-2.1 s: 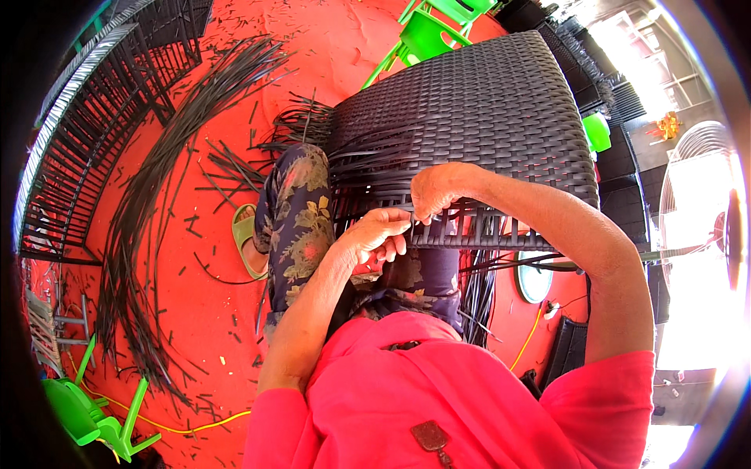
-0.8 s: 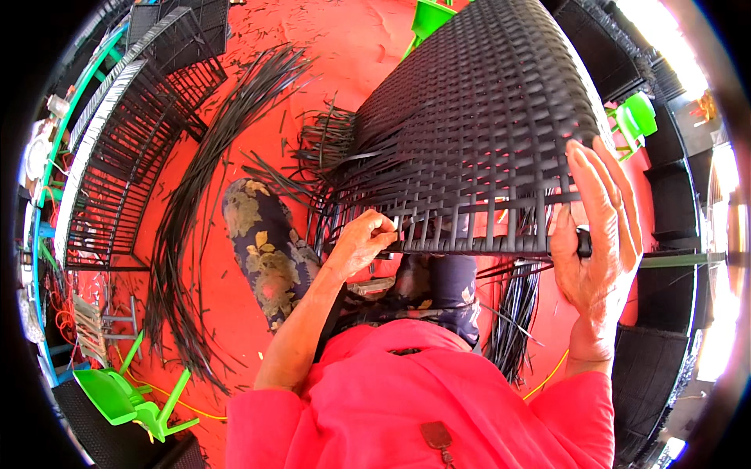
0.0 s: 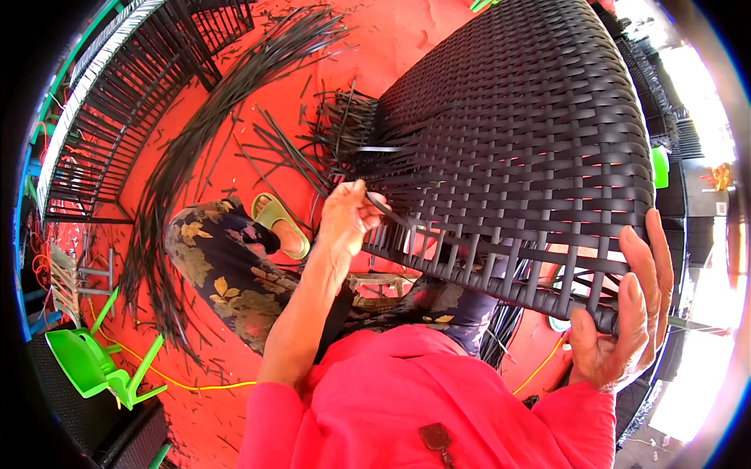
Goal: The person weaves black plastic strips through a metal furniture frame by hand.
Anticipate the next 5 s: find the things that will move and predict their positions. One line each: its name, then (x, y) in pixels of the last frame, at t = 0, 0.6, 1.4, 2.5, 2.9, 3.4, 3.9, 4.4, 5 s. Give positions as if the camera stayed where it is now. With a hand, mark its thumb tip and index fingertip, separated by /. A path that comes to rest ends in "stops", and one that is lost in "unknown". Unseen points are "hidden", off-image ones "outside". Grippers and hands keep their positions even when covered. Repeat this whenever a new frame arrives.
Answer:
black woven furniture frame: (516, 152) (525, 165) (530, 148) (502, 96) (584, 107) (593, 115) (597, 107) (575, 114) (556, 102)
black plastic strip: (385, 211) (227, 249) (384, 226) hidden hidden hidden hidden hidden hidden
left hand: (354, 182)/(359, 188) (63, 269)/(69, 263) (380, 231)/(383, 219) (259, 173)/(258, 162) (550, 281)/(584, 247) (549, 247)/(588, 211) (575, 246)/(605, 225) (492, 210)/(522, 131) (449, 150)/(472, 104)
right hand: (588, 300)/(630, 257) (590, 271)/(657, 210) (594, 261)/(628, 203) (603, 282)/(611, 248) (582, 259)/(596, 212) (580, 267)/(605, 218) (579, 252)/(604, 218) (573, 343)/(611, 224) (590, 306)/(602, 215)

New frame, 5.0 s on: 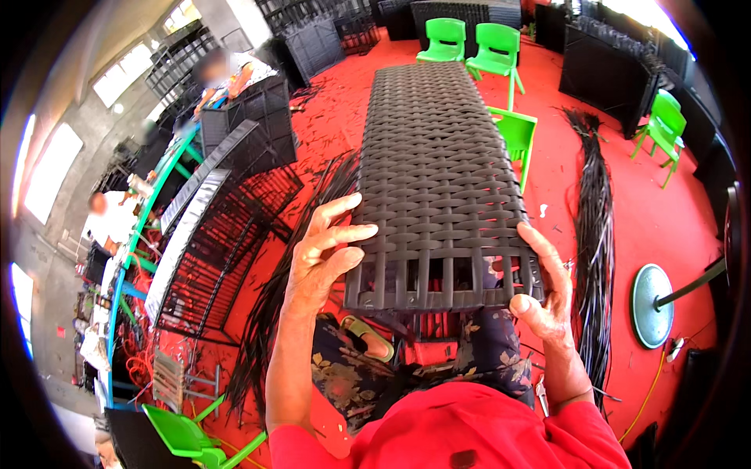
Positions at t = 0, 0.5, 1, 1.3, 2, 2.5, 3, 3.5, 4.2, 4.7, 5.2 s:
black woven furniture frame: (437, 188) (444, 186) (433, 188) (437, 189) (447, 201) (444, 200) (438, 207) stops
left hand: (362, 255)/(370, 230) (318, 245)/(356, 199) (324, 254)/(344, 221) (296, 261)/(370, 237) (274, 297)/(347, 276) (298, 285)/(364, 274) (305, 292)/(373, 281) (317, 297)/(377, 283) (319, 307)/(376, 283) stops
right hand: (512, 302)/(519, 231) (508, 290)/(520, 225) (506, 295)/(516, 231) (504, 307)/(512, 238) (497, 339)/(502, 231) (510, 283)/(491, 279) (506, 298)/(490, 291) (516, 306)/(499, 283) (505, 297)/(494, 276) (499, 295)/(502, 275) (508, 305)/(509, 289)

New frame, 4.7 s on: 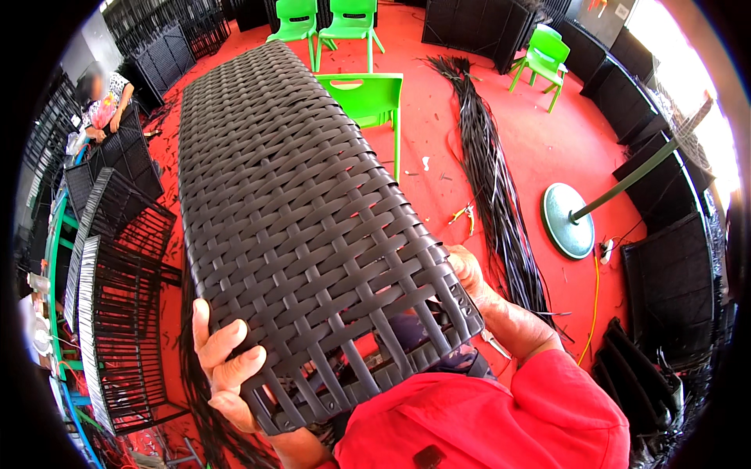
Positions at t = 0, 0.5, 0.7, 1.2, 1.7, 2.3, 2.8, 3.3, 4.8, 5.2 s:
black woven furniture frame: (305, 234) (298, 235) (299, 236) (297, 237) (294, 237) (294, 238) (294, 239) (302, 236) (280, 196) (280, 196)
black plastic strip: hidden hidden hidden hidden hidden hidden hidden hidden (425, 210) (399, 283)
left hand: (218, 414)/(261, 355) (214, 412)/(257, 357) (215, 411)/(253, 354) (209, 407)/(248, 355) (210, 406)/(248, 353) (212, 411)/(250, 357) (213, 414)/(256, 366) (232, 426)/(267, 363) (397, 254)/(386, 302) (406, 268)/(383, 325)
right hand: (411, 305)/(407, 283) (426, 314)/(421, 294) (422, 322)/(404, 300) (434, 345)/(407, 301) (426, 325)/(389, 294) (380, 313)/(361, 303) (391, 317)/(368, 314) (402, 304)/(379, 312) (448, 207)/(438, 202) (509, 249)/(509, 260)

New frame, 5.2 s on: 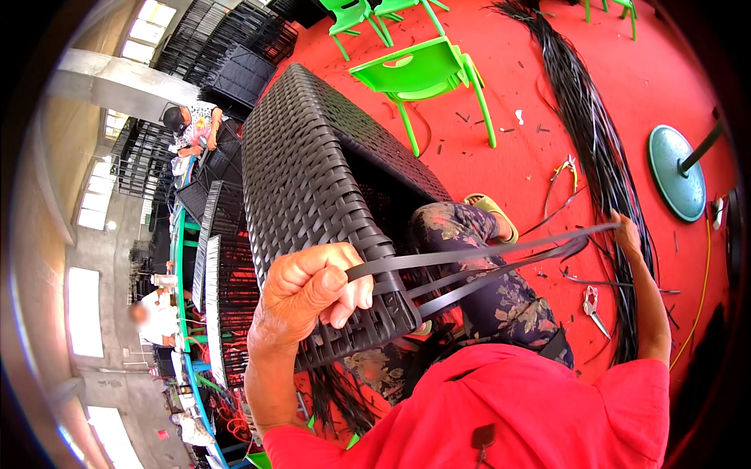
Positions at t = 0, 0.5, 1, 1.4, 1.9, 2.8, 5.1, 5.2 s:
black woven furniture frame: (323, 199) (323, 199) (323, 199) (323, 199) (323, 199) (323, 199) (343, 204) (343, 206)
black plastic strip: (469, 254) (486, 250) (491, 275) (439, 346) (448, 291) (413, 286) (411, 386) (410, 386)
left hand: (330, 270)/(350, 306) (354, 263)/(371, 299) (321, 287)/(349, 311) (374, 267)/(397, 234) (338, 249)/(367, 259) (335, 265)/(354, 266) (366, 378)/(339, 345) (365, 377)/(340, 345)
right hand: (612, 210)/(614, 222) (677, 243)/(676, 235) (691, 247)/(690, 239) (470, 184)/(436, 151) (561, 163)/(539, 148) (394, 261)/(379, 251) (457, 297)/(447, 274) (457, 296)/(447, 276)

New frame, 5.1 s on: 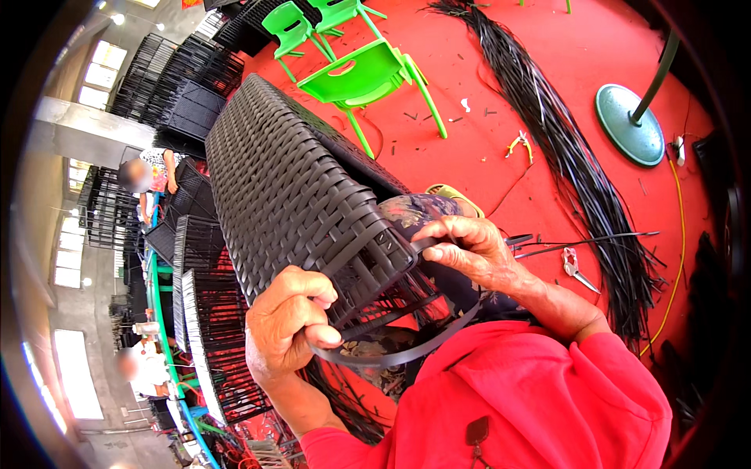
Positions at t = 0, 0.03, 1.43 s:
black woven furniture frame: (305, 199) (305, 202) (250, 252)
black plastic strip: (405, 354) (404, 354) (326, 385)
left hand: (353, 346)/(320, 322) (352, 344)/(321, 322) (243, 376)/(256, 375)
right hand: (430, 257)/(415, 237) (430, 255)/(415, 239) (344, 334)/(340, 330)

